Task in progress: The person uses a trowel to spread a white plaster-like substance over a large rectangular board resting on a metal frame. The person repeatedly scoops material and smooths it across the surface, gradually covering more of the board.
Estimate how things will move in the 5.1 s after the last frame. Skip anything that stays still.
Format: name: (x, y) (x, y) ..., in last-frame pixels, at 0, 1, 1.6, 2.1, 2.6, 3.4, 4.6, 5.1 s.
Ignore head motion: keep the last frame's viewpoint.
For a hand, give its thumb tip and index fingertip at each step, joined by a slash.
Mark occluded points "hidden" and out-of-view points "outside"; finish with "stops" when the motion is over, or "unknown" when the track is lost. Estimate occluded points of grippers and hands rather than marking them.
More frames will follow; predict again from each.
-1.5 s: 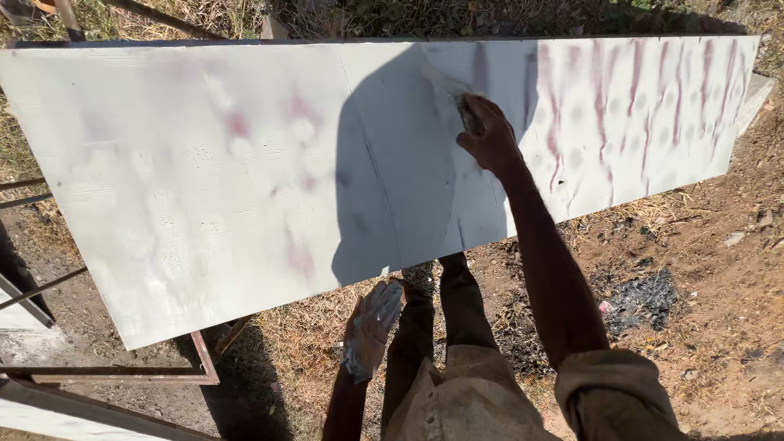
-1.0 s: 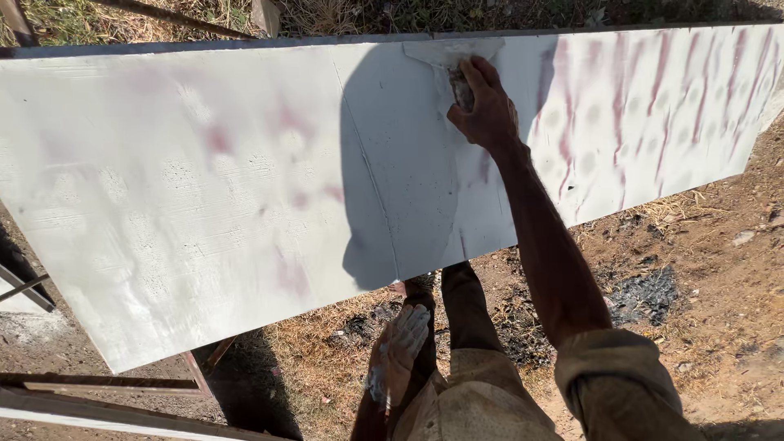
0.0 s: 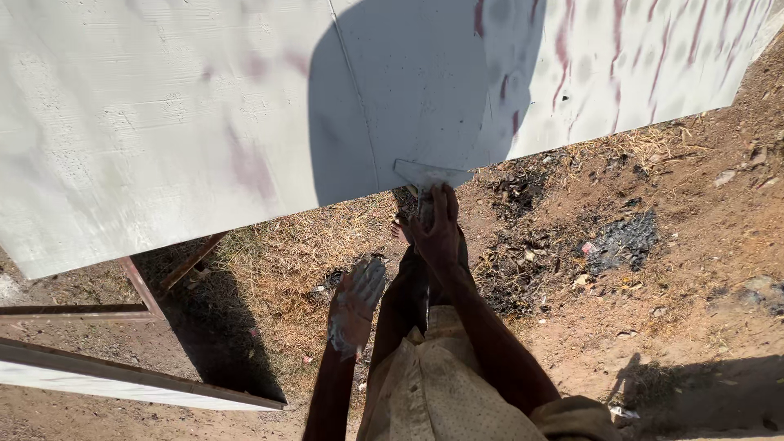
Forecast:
plaster-coated trowel: (429, 187) (430, 229) outside outside (384, 118) (439, 348) (504, 125) outside
left hand: (343, 277)/(366, 262) (274, 194)/(331, 155) (317, 285)/(351, 263) (322, 281)/(357, 260) (316, 289)/(348, 267) (355, 272)/(402, 264) (390, 197)/(425, 188) (397, 250)/(418, 233)
right hand: (411, 217)/(435, 185) (438, 258)/(442, 212) (352, 21)/outside (346, 22)/outside (392, 155)/(398, 116) (451, 396)/(442, 344) (534, 147)/(507, 132) (455, 33)/outside

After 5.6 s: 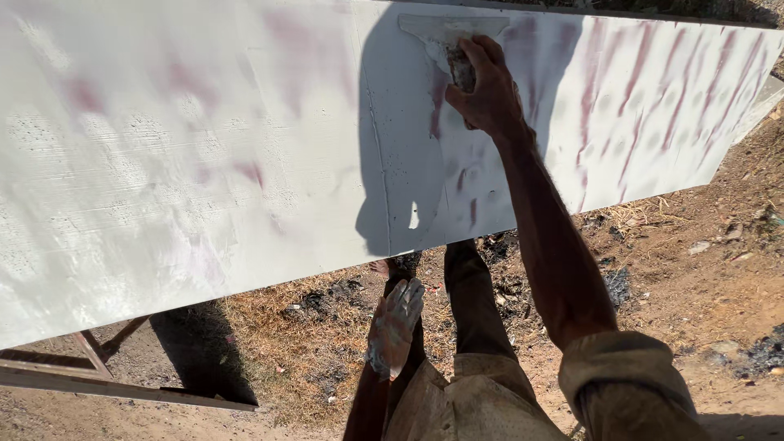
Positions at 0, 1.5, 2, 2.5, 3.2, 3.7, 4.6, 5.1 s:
plaster-coated trowel: (454, 47) (427, 302) (415, 72) (395, 36) (435, 196) (483, 364) (500, 380) (523, 196)
left hand: (380, 305)/(404, 286) (339, 253)/(385, 224) (334, 295)/(371, 272) (350, 308)/(380, 289) (343, 311)/(374, 296) (362, 343)/(398, 299) (301, 315)/(368, 289) (340, 279)/(406, 262)
right hand: (454, 103)/(468, 57) (436, 345)/(435, 302) (410, 121)/(432, 74) (392, 87)/(410, 32) (437, 236)/(445, 197) (516, 414)/(485, 363) (528, 423)/(491, 393) (522, 233)/(531, 192)

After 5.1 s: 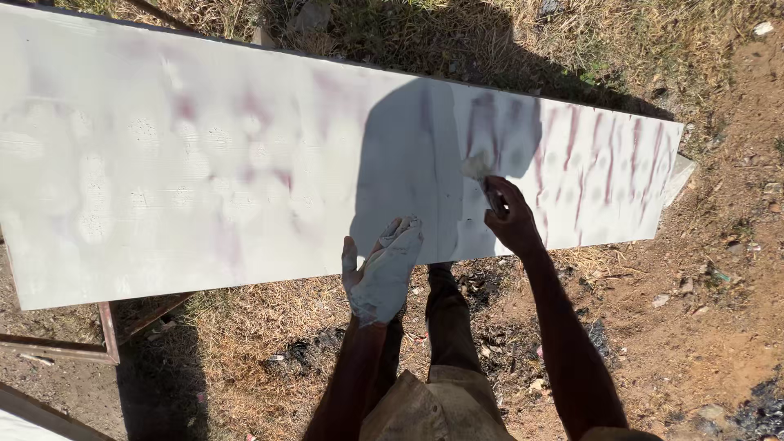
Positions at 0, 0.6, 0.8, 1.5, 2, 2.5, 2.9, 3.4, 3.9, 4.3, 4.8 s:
plaster-coated trowel: (486, 184) (381, 100) (218, 113) (423, 274) (482, 375) outside (459, 410) (424, 336) (474, 283) (410, 302) (441, 136)
left hand: (344, 241)/(398, 223) (358, 322)/(390, 297) (338, 335)/(371, 308) (296, 270)/(362, 237) (412, 306)/(439, 250) (404, 419)/(454, 373) (365, 330)/(421, 309) (278, 312)/(332, 275) (312, 282)/(363, 252) (345, 211)/(397, 197) (370, 307)/(398, 296)
right hand: (489, 215)/(492, 180) (418, 118)/(388, 93) (274, 123)/(228, 103) (461, 292)/(433, 261) (523, 384)/(476, 380) outside outside/(471, 398) (438, 377)/(431, 323) (493, 308)/(470, 289) (433, 340)/(417, 296) (441, 166)/(452, 130)

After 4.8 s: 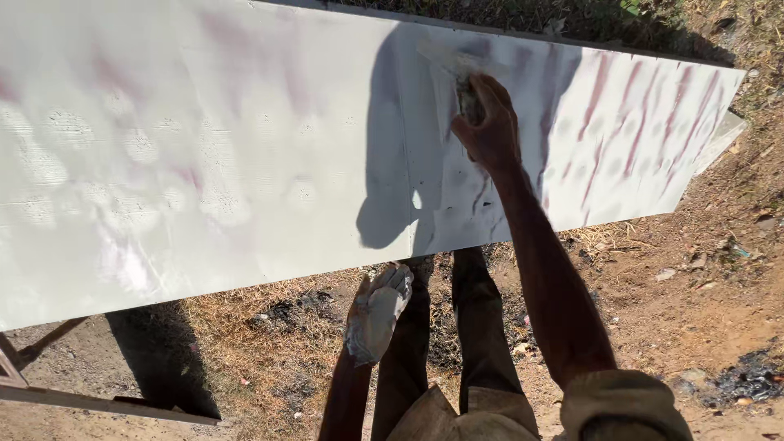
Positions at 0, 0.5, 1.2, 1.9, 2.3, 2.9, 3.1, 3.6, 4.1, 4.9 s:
plaster-coated trowel: (462, 77) (455, 53) (464, 177) (463, 262) (479, 319) (519, 79) (508, 74) (507, 96) (501, 218) (468, 290)
left hand: (363, 275)/(395, 263) (387, 300)/(418, 290) (376, 303)/(407, 293) (382, 271)/(403, 256) (453, 243)/(483, 235) (427, 305)/(442, 286) (424, 330)/(443, 298) (430, 329)/(441, 302) (413, 318)/(429, 301) (397, 234)/(439, 214)
right hand: (458, 117)/(477, 71) (448, 96)/(466, 49) (454, 212)/(472, 174) (456, 296)/(474, 261) (507, 338)/(470, 316) (514, 120)/(532, 79) (503, 113)/(521, 71) (504, 136)/(517, 101) (481, 246)/(508, 220) (474, 330)/(477, 290)

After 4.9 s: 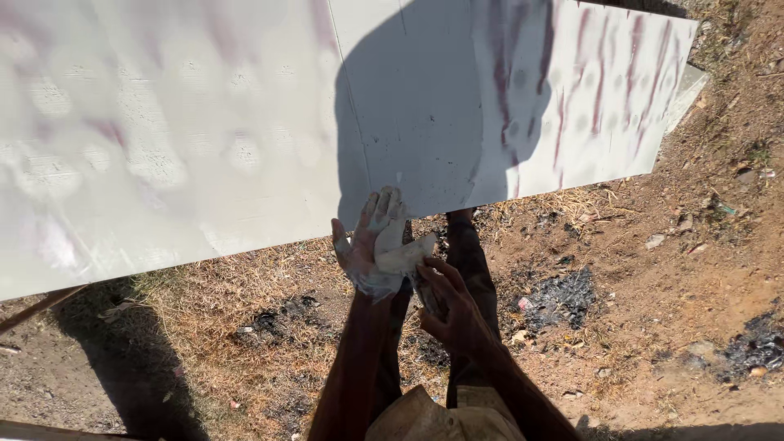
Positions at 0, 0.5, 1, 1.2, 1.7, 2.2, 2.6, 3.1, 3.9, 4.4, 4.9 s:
plaster-coated trowel: (414, 266) (413, 252) (377, 21) (367, 3) (402, 203) (405, 261) (416, 256) (479, 204) (341, 11) outside (371, 130)
left hand: (333, 214)/(379, 188) (373, 197)/(398, 183) (373, 286)/(373, 264) (373, 309)/(378, 286) (330, 308)/(348, 290) (371, 223)/(404, 202) (294, 219)/(345, 186) (305, 211)/(361, 183) (344, 291)/(381, 272) (342, 291)/(378, 274) (333, 309)/(369, 296)
right hand: (425, 310)/(423, 265) (452, 246)/(412, 248) (386, 76)/(396, 17) (376, 60)/(381, 2) (396, 238)/(408, 201) (414, 303)/(418, 254) (430, 296)/(426, 247) (504, 234)/(469, 219) (342, 61)/(355, 4) (339, 55)/outside (377, 171)/(382, 126)

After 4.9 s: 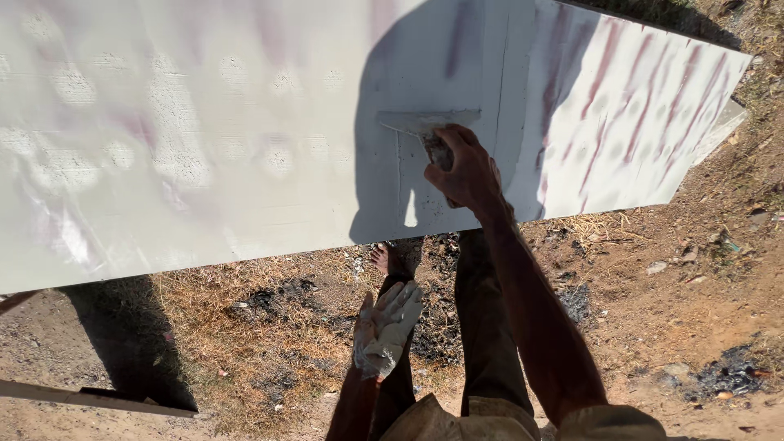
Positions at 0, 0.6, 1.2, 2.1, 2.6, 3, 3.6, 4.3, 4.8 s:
plaster-coated trowel: (432, 134) (484, 276) (459, 262) (418, 361) (574, 252) (542, 32) (536, 26) (526, 199) (522, 268)
left hand: (367, 296)/(400, 287) (378, 243)/(405, 223) (329, 214)/(395, 168) (315, 254)/(394, 230) (414, 235)/(452, 216) (445, 300)/(465, 289) (455, 301)/(474, 291) (438, 300)/(454, 286) (469, 241)/(495, 224)
right hand: (433, 174)/(443, 130) (509, 311)/(482, 266) (469, 304)/(468, 252) (466, 381)/(414, 364) (615, 289)/(562, 264) (538, 76)/(558, 26) (526, 73)/(547, 24) (509, 228)/(534, 198) (522, 300)/(536, 264)

